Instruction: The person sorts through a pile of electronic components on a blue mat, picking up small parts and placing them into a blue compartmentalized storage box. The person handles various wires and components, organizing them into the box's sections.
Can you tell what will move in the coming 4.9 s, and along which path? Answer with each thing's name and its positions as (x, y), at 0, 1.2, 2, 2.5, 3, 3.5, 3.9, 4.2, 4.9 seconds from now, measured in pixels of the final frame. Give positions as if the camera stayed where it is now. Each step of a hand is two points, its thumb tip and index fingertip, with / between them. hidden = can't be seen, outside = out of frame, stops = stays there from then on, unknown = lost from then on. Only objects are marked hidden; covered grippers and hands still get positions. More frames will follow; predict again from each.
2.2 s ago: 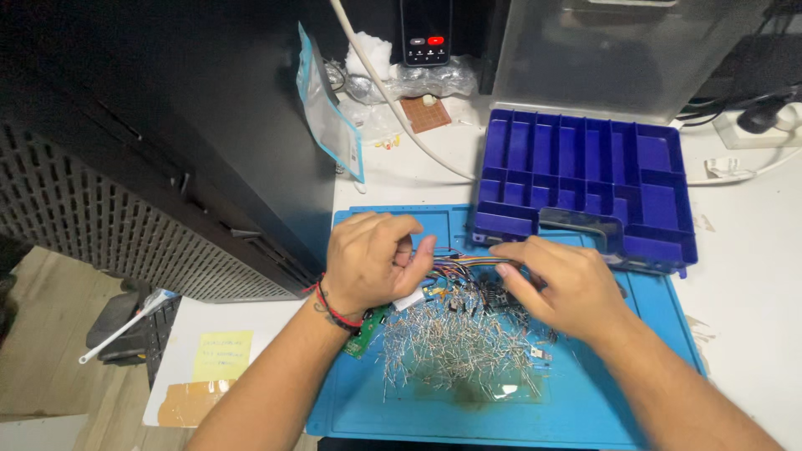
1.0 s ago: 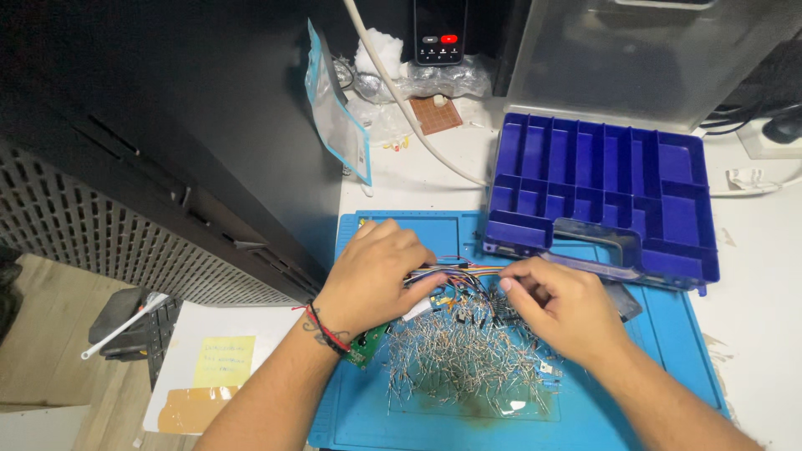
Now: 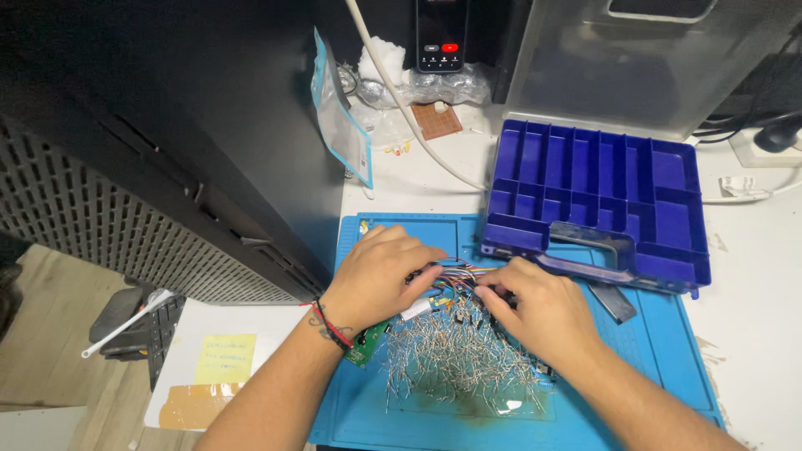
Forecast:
green circuit board module: (366, 342) (366, 342) (370, 327) (429, 261) (466, 214) (494, 177) (513, 152) (506, 153) (506, 153)
left hand: (440, 269)/(442, 258) (414, 281)/(424, 279) (378, 340)/(364, 312) (436, 272)/(425, 244) (514, 147)/(504, 133) (517, 146)/(506, 150) (500, 167)/(499, 163) (516, 174)/(501, 161) (442, 260)/(409, 279)
right hand: (484, 294)/(479, 285) (504, 282)/(510, 284) (498, 285)/(496, 276) (500, 288)/(497, 285) (497, 291)/(499, 292) (498, 289)/(499, 292) (508, 279)/(508, 283) (511, 280)/(514, 287) (471, 326)/(453, 308)

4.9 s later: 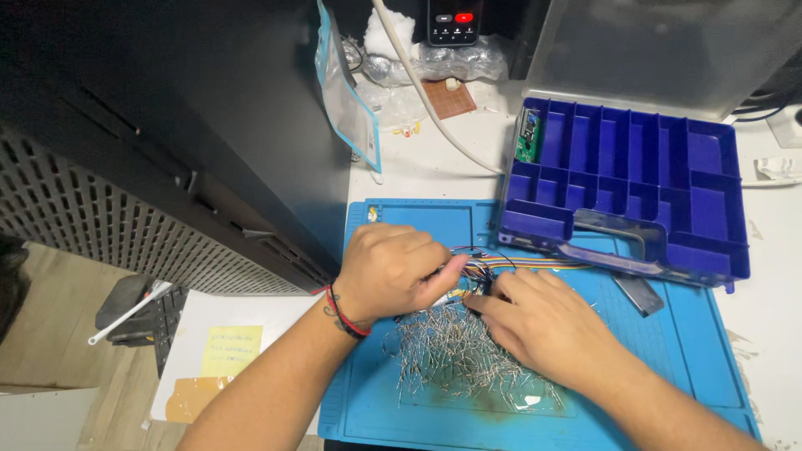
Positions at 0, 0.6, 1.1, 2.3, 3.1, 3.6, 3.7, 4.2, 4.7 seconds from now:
small resistor with thin wire leads: hidden hidden hidden (500, 276) (512, 279) (511, 287) stops
left hand: (463, 254)/(427, 274) (473, 273)/(430, 283) (478, 287)/(436, 293) (492, 275)/(492, 278) (508, 289)/(510, 274) (511, 306)/(508, 279) (510, 299)/(512, 286) (502, 291)/(511, 287) (509, 295)/(513, 287)
right hand: (489, 321)/(471, 302) (483, 360)/(478, 337) (488, 338)/(478, 333) (509, 281)/(512, 259) (517, 281)/(523, 279) (518, 291)/(520, 286) stops

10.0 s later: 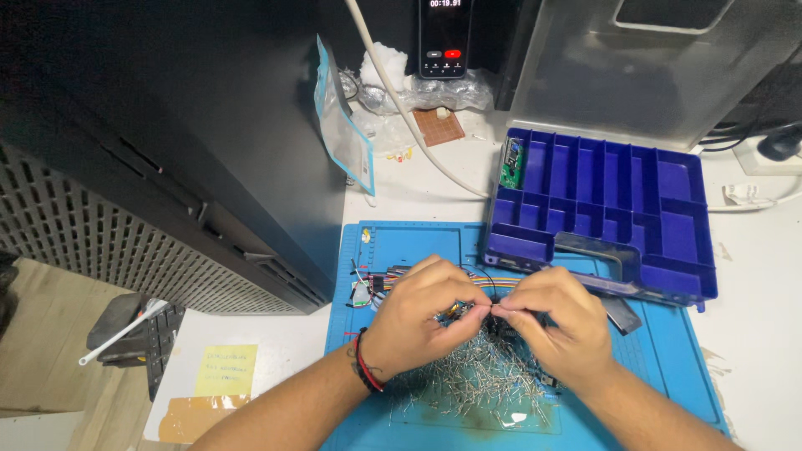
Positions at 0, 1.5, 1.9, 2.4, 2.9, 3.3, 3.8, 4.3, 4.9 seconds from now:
small resistor with thin wire leads: (491, 307) (495, 308) (498, 301) (496, 312) (494, 313) (489, 304) (490, 312) (643, 183) hidden
left hand: (488, 308)/(486, 306) (490, 307)/(492, 308) (486, 302)/(488, 303) (493, 316)/(492, 317) (486, 314)/(488, 322) (485, 305)/(484, 308) (479, 297)/(482, 298) (470, 284)/(476, 274) (478, 289)/(481, 309)
right hand: (497, 310)/(503, 305) (504, 311)/(502, 310) (525, 303)/(523, 305) (505, 311)/(499, 306) (504, 311)/(497, 312) (512, 308)/(512, 279) (487, 319)/(496, 307) (656, 210)/(657, 217) (578, 252)/(560, 214)

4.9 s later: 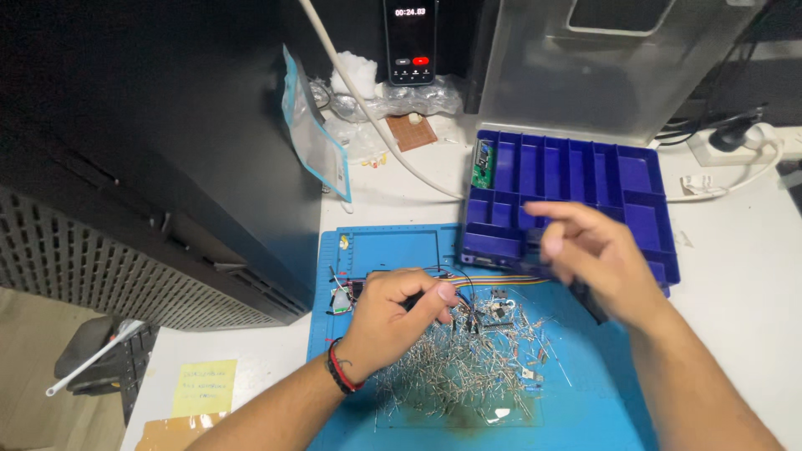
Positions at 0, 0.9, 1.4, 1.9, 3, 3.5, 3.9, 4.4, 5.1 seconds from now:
small resistor with thin wire leads: hidden hidden (465, 321) (477, 302) (468, 318) (470, 316) (478, 298) (471, 303) (469, 309)
left hand: (452, 288)/(455, 308) (430, 271)/(419, 317) (433, 275)/(424, 319) (470, 309)/(468, 295) (465, 312)/(464, 315) (466, 314)/(465, 317) (464, 308)/(463, 301) (465, 307)/(470, 299) (465, 307)/(460, 311)
right hand: (547, 245)/(528, 209) (478, 343)/(452, 318) (472, 325)/(471, 326) (487, 301)/(487, 299) (474, 321)/(474, 316) (476, 317)/(481, 316) (494, 306)/(500, 289) (482, 304)/(485, 293) (480, 308)/(478, 309)

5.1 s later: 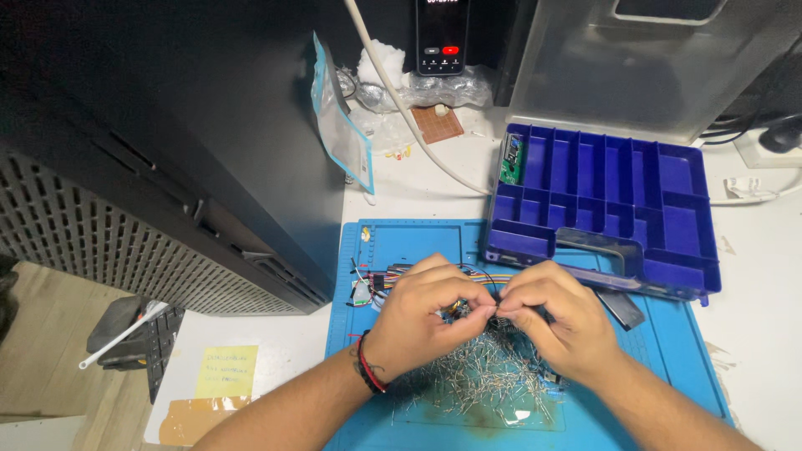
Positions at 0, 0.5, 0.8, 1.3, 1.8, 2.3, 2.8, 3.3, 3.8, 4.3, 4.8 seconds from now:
left hand: (492, 306)/(487, 309) (486, 296)/(488, 290) (493, 303)/(491, 296) (505, 330)/(498, 286) (505, 326)/(503, 301) (493, 302)/(493, 300) (487, 304)/(492, 301) (492, 308)/(494, 303) (498, 317)/(502, 297) (491, 306)/(498, 303) (493, 310)/(500, 306)
right hand: (507, 308)/(505, 308) (535, 311)/(549, 289) (499, 307)/(498, 292) (505, 299)/(507, 295) (506, 304)/(510, 300) (504, 302)/(506, 295) (506, 304)/(503, 296) (505, 309)/(508, 301) stops

